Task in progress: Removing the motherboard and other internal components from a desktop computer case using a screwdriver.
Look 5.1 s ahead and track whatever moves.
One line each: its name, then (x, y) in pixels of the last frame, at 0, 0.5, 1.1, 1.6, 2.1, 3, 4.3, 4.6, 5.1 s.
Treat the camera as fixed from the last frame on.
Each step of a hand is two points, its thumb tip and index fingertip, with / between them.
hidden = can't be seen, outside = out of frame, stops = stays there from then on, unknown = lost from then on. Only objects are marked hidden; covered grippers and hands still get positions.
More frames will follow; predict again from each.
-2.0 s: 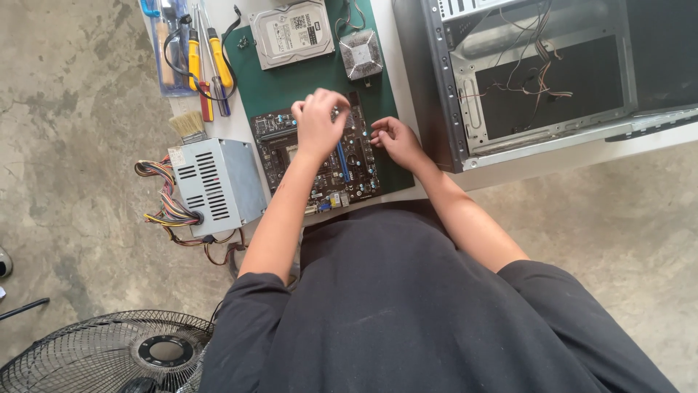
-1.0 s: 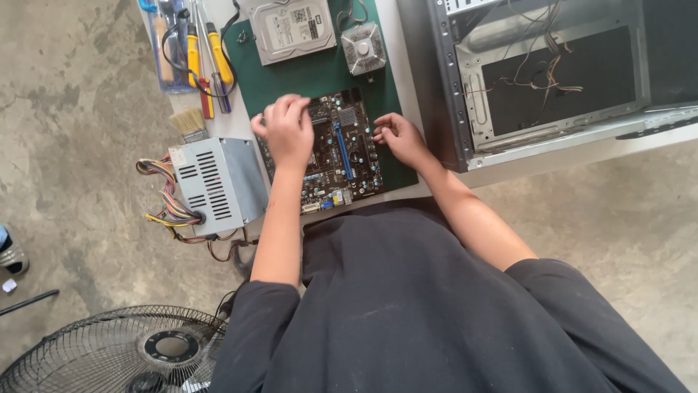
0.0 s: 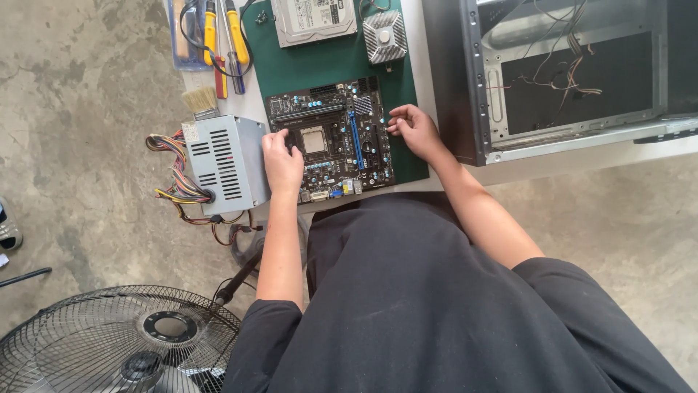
black motherboard: (330, 140) (330, 140) (330, 140) (332, 140) (350, 140) (350, 142) (341, 157) stops
left hand: (294, 151)/(287, 132) (296, 151)/(285, 131) (296, 154)/(284, 138) (298, 156)/(287, 144) (307, 167)/(298, 145) (299, 149)/(300, 147) (350, 163)/(338, 130) (353, 159)/(341, 122) (330, 172)/(326, 148)
right hand: (399, 119)/(390, 112) (399, 119)/(390, 111) (399, 119)/(391, 112) (386, 123)/(387, 111) (394, 122)/(401, 104) (395, 124)/(401, 104) outside outside unknown

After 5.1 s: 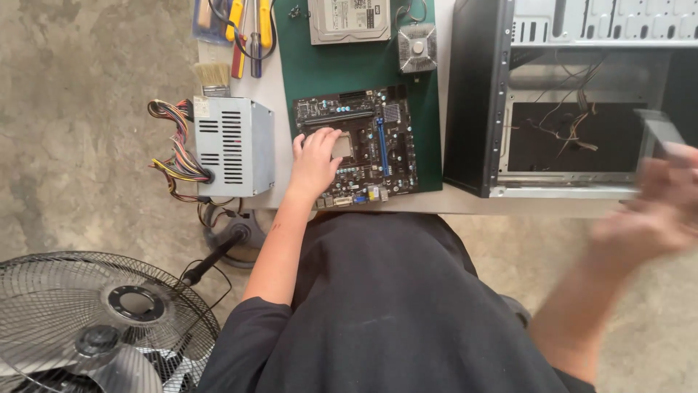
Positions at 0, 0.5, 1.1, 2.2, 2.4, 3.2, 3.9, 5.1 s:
square CPU chip: (342, 146) (342, 146) hidden (339, 148) (337, 150) (414, 20) (407, 31) (402, 37)
large clear-handled screwdriver: hidden (485, 191) (518, 208) (532, 199) (532, 202) (520, 205) (519, 203) (372, 121)
left hand: (341, 159)/(342, 134) (342, 162)/(340, 138) (355, 152)/(350, 136) (336, 160)/(335, 138) (338, 160)/(332, 136) (408, 41)/(405, 12) (402, 48)/(394, 24) (376, 139)/(371, 110)

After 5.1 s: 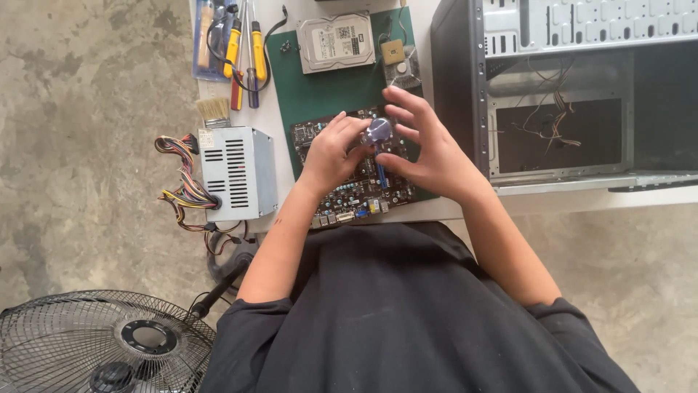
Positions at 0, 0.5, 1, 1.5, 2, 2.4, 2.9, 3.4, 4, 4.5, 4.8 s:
large clear-handled screwdriver: (374, 133) (370, 135) (375, 134) (373, 150) (362, 132) (363, 146) (359, 139) (350, 129) (349, 123) (364, 124) (370, 122)
left hand: (378, 150)/(372, 123) (373, 144)/(367, 124) (380, 142)/(376, 121) (382, 153)/(375, 133) (376, 139)/(362, 115) (350, 132)/(364, 112) (368, 137)/(362, 124) (379, 137)/(356, 111) (367, 134)/(350, 93) (375, 138)/(357, 89) (375, 135)/(369, 113)
right hand: (378, 160)/(388, 91) (363, 141)/(357, 125) (372, 136)/(368, 120) (367, 150)/(356, 147) (349, 143)/(370, 121) (379, 153)/(346, 142) (349, 148)/(341, 121) (342, 150)/(351, 119) (349, 132)/(349, 110) (344, 138)/(364, 96) (368, 138)/(374, 74)

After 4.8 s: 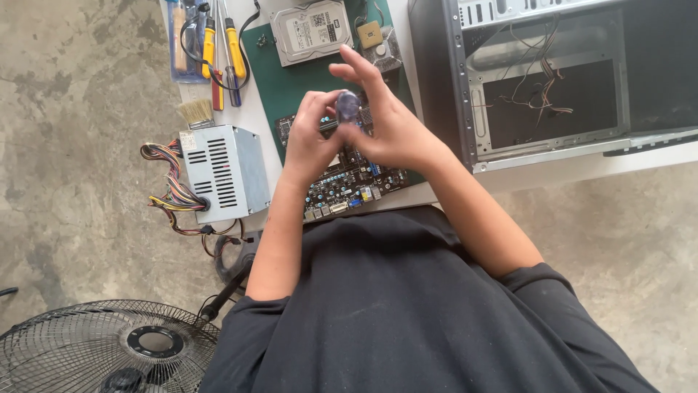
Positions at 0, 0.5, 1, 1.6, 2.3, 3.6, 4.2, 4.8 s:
large clear-handled screwdriver: (347, 109) (356, 113) (365, 102) (431, 93) (440, 99) (451, 100) stops
left hand: (355, 122)/(347, 100) (353, 129)/(348, 97) (336, 147)/(336, 127) (340, 145)/(346, 149) (345, 144)/(346, 128) (348, 141)/(347, 144) (349, 137)/(347, 136) (346, 142)/(343, 137)
right hand: (346, 125)/(341, 57) (337, 128)/(351, 62) (341, 116)/(357, 83) (426, 91)/(454, 48) (443, 94)/(471, 57) (459, 94)/(487, 58) stops

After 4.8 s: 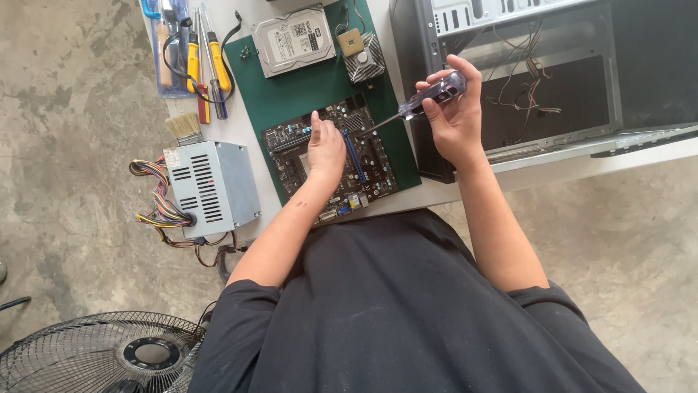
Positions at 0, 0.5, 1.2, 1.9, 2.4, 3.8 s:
large clear-handled screwdriver: (417, 106) (414, 103) (413, 108) (361, 149) (350, 153) (329, 161)
left hand: (329, 146)/(326, 141) (244, 70)/(243, 67) (249, 93)/(253, 82) (338, 178)/(340, 157) (339, 175)/(342, 161) (353, 165)/(329, 149)
right hand: (424, 99)/(448, 62) (424, 95)/(448, 58) (427, 97)/(459, 59) (359, 154)/(369, 124) (346, 159)/(349, 134) (335, 193)/(309, 166)

